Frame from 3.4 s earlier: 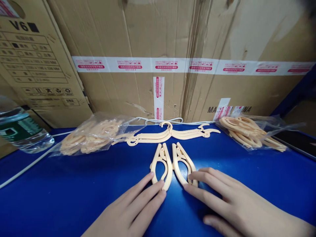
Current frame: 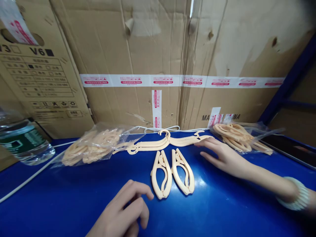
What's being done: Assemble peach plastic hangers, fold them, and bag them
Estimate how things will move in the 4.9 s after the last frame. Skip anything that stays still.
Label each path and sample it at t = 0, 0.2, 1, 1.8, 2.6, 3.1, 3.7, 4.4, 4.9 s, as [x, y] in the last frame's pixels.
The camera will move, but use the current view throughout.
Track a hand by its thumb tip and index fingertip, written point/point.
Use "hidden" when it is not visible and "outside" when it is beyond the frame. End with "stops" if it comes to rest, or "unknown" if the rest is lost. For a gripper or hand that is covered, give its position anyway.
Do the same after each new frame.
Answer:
peach folding plastic hanger: [167, 140] [167, 140] [177, 128] [188, 137] [180, 144] [171, 160] [171, 160] [177, 198] [173, 207]
right hand: [202, 152]/[194, 148] [198, 147]/[190, 142] [205, 132]/[210, 134] [216, 156]/[221, 158] [208, 163]/[212, 166] [211, 175]/[196, 168] [219, 169]/[202, 157] [203, 169]/[197, 158] [197, 201]/[193, 192]

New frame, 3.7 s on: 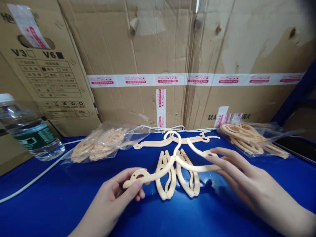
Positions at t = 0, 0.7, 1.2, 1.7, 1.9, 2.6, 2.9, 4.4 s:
peach folding plastic hanger: [165, 178] [165, 178] [165, 178] [165, 178] [165, 178] [165, 178] [165, 178] [164, 170]
peach folding plastic hanger: [175, 160] [181, 200] [177, 208] [176, 200] [178, 200] [181, 211] [189, 204] [202, 169]
left hand: [144, 178]/[146, 173] [149, 179]/[147, 170] [152, 187]/[149, 169] [157, 209]/[165, 199] [160, 225]/[169, 195] outside/[173, 198] outside/[167, 195] [160, 232]/[177, 202]
right hand: [227, 172]/[208, 159] [209, 171]/[202, 159] [203, 205]/[198, 195] [214, 236]/[192, 195] outside/[193, 194] outside/[193, 203] [218, 215]/[192, 187] outside/[196, 187]

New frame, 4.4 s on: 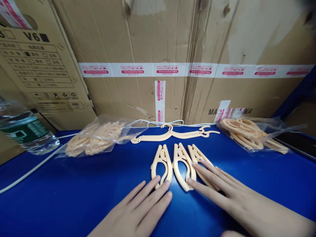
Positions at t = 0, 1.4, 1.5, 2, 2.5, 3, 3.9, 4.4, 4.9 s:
peach folding plastic hanger: [162, 165] [155, 163] [155, 163] [153, 161] [152, 160] stops
peach folding plastic hanger: [201, 165] [195, 160] [195, 160] [191, 156] [191, 156] [191, 156] [191, 156] [191, 156] [192, 159]
left hand: [157, 226]/[174, 198] [155, 223]/[167, 199] [154, 221]/[167, 198] [157, 224]/[165, 187] [153, 224]/[164, 184] [151, 216]/[161, 184] [148, 205]/[155, 182] [145, 202]/[156, 183] [139, 199]/[154, 186]
right hand: outside/[194, 183] [211, 222]/[191, 177] [210, 221]/[190, 177] [204, 212]/[187, 173] [201, 211]/[186, 174] [205, 210]/[187, 173] [208, 196]/[190, 169] [210, 190]/[193, 168] [208, 141]/[197, 139]

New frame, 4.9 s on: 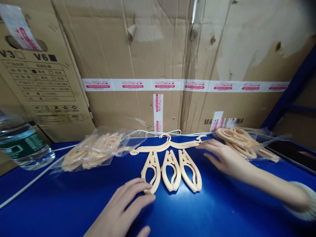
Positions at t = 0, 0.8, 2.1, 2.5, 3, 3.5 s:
peach folding plastic hanger: [169, 144] [180, 131] [176, 169] [175, 167] [172, 169] [177, 213]
left hand: [139, 216]/[155, 201] [138, 218]/[153, 202] [141, 188]/[144, 178] [140, 187]/[143, 180] [140, 185]/[142, 178] [151, 193]/[149, 189]
right hand: [205, 152]/[195, 149] [208, 140]/[211, 142] [233, 173]/[209, 166] [230, 173]/[207, 165] [214, 169]/[204, 163] [206, 190]/[197, 166]

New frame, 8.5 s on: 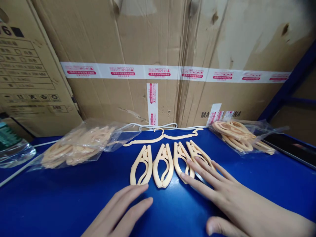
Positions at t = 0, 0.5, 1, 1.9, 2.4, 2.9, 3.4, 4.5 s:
peach folding plastic hanger: [163, 136] [163, 136] [163, 136] [163, 136] [163, 136] [163, 137] [170, 130] [180, 136]
right hand: [200, 228]/[182, 173] [202, 225]/[183, 173] [203, 220]/[184, 170] [206, 222]/[184, 171] [207, 172]/[193, 144] [189, 135]/[184, 136] [198, 129]/[198, 131] [258, 149]/[248, 151]

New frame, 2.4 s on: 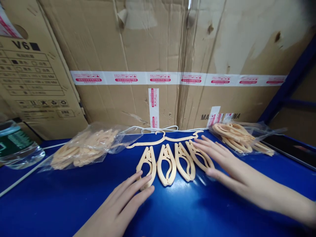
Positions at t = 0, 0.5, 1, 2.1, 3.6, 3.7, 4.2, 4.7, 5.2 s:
peach folding plastic hanger: [164, 138] [164, 139] [170, 132] [180, 138] [160, 165] [160, 164] [165, 189] [171, 215] [167, 221]
left hand: [145, 229]/[155, 190] [139, 223]/[152, 195] [136, 220]/[149, 193] [121, 175]/[120, 153] [134, 182]/[133, 176] [134, 182]/[134, 176] [134, 183]/[127, 170] [147, 201]/[144, 189] [149, 210]/[139, 212]
right hand: [206, 171]/[193, 145] [189, 137]/[184, 138] [197, 131]/[198, 133] [251, 149]/[243, 151] [220, 174]/[200, 167] [213, 174]/[198, 164] [204, 177]/[193, 172] [202, 182]/[204, 175] outside/[184, 223]

